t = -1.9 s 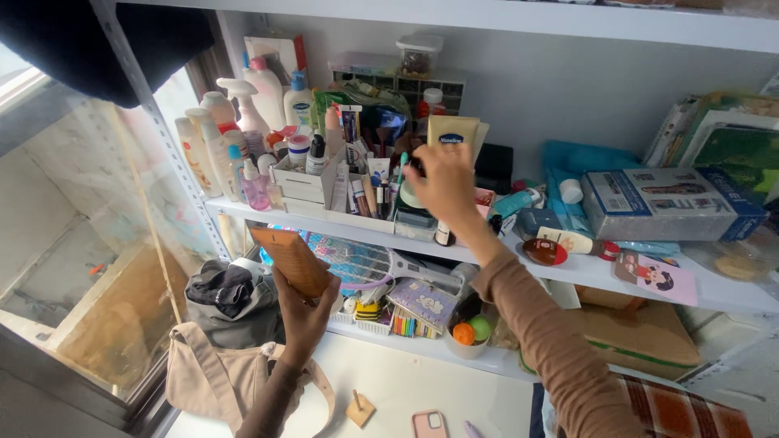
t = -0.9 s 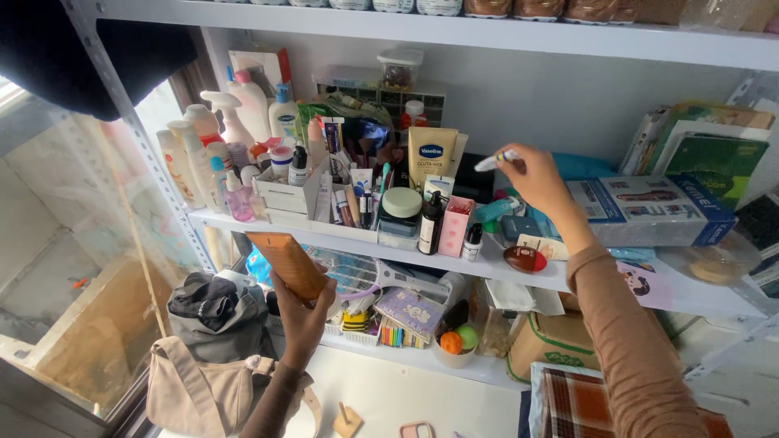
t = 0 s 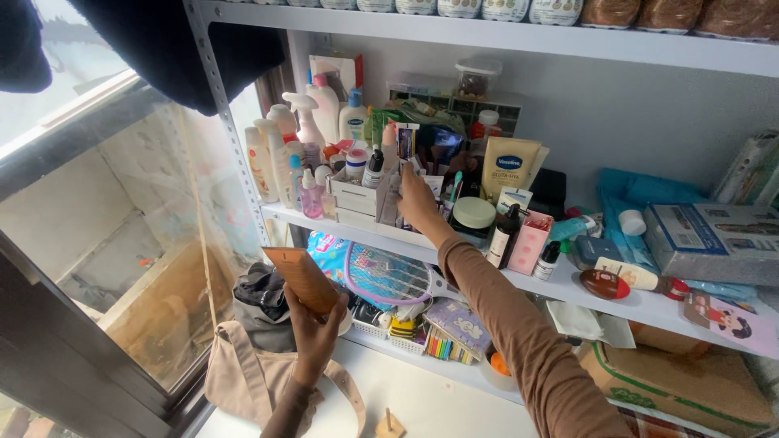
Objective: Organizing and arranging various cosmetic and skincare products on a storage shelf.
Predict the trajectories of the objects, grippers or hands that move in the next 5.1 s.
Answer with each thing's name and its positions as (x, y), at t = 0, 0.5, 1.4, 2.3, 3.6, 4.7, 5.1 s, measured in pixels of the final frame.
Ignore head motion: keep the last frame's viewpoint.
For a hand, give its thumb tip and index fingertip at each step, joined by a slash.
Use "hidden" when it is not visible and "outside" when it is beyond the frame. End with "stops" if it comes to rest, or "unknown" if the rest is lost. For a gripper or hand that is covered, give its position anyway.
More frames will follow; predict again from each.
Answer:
orange Vaseline tube: (304, 280) (347, 271) (397, 279) (294, 283) (380, 280) (585, 197) (548, 187)
brown bottle with red cap: (604, 283) (604, 283) (596, 255) (396, 178) (347, 168) stops
left hand: (345, 299)/(313, 278) (382, 296)/(352, 268) (428, 309)/(400, 278) (331, 301)/(301, 281) (393, 318)/(372, 273) (520, 259)/(504, 221) (509, 256)/(492, 219)
right hand: (399, 197)/(406, 162) (441, 190)/(453, 166) (587, 262)/(602, 252) (383, 183)/(389, 171) (411, 246)/(384, 204) (592, 172)/(589, 170) (584, 169)/(566, 172)

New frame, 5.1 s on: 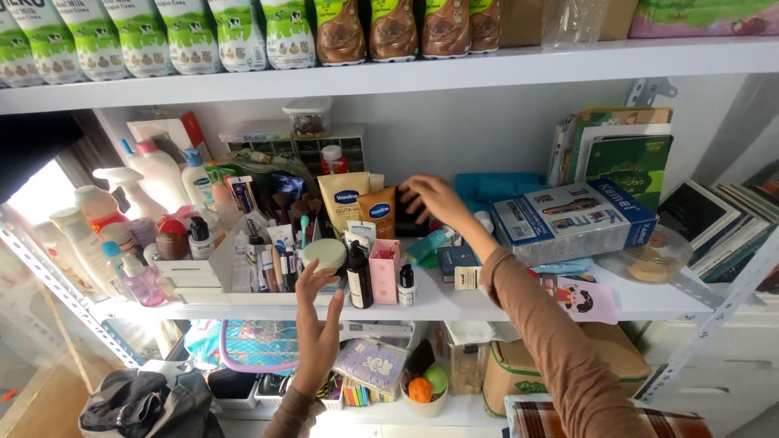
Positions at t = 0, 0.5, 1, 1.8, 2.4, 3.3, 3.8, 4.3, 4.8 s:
teal cosmetic tube: (425, 247) (413, 245) (407, 220) (387, 236) stops
dark blue compact case: (456, 260) (456, 260) (456, 260) (445, 259) (438, 203) (311, 210) (308, 242) (322, 262) (322, 262)
round pale green jar: (324, 255) (324, 255) (324, 255) (324, 255) (324, 255) (322, 256) (251, 281) (295, 241) (315, 243)
left hand: (341, 293)/(317, 260) (324, 300)/(301, 269) (310, 311)/(289, 279) (299, 318)/(280, 286) (311, 290)/(286, 260) (335, 269)/(272, 228) (270, 292)/(209, 277) (304, 255)/(277, 227) (324, 263)/(300, 225)
right hand: (411, 182)/(401, 187) (435, 246)/(418, 237) (406, 235)/(413, 230) (434, 274)/(430, 243) (421, 223)/(432, 181) (288, 236)/(295, 199) (288, 269)/(289, 215) (352, 234)/(346, 186) (460, 280)/(453, 262)

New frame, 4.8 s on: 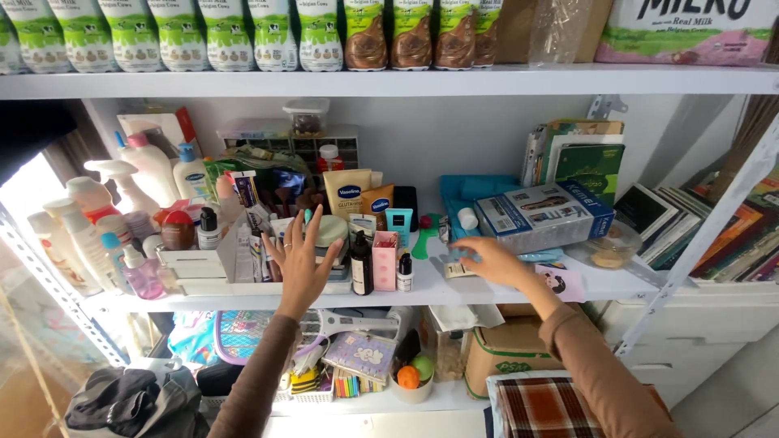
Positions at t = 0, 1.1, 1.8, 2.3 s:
green comb: (424, 241) (411, 161) (254, 194) (284, 179)
left hand: (341, 243)/(319, 209) (241, 257)/(236, 243) (249, 208)/(244, 206) (195, 218)/(182, 197)
right hand: (458, 262)/(451, 247) (417, 191)/(414, 185) (245, 186)/(245, 180) (285, 170)/(272, 152)

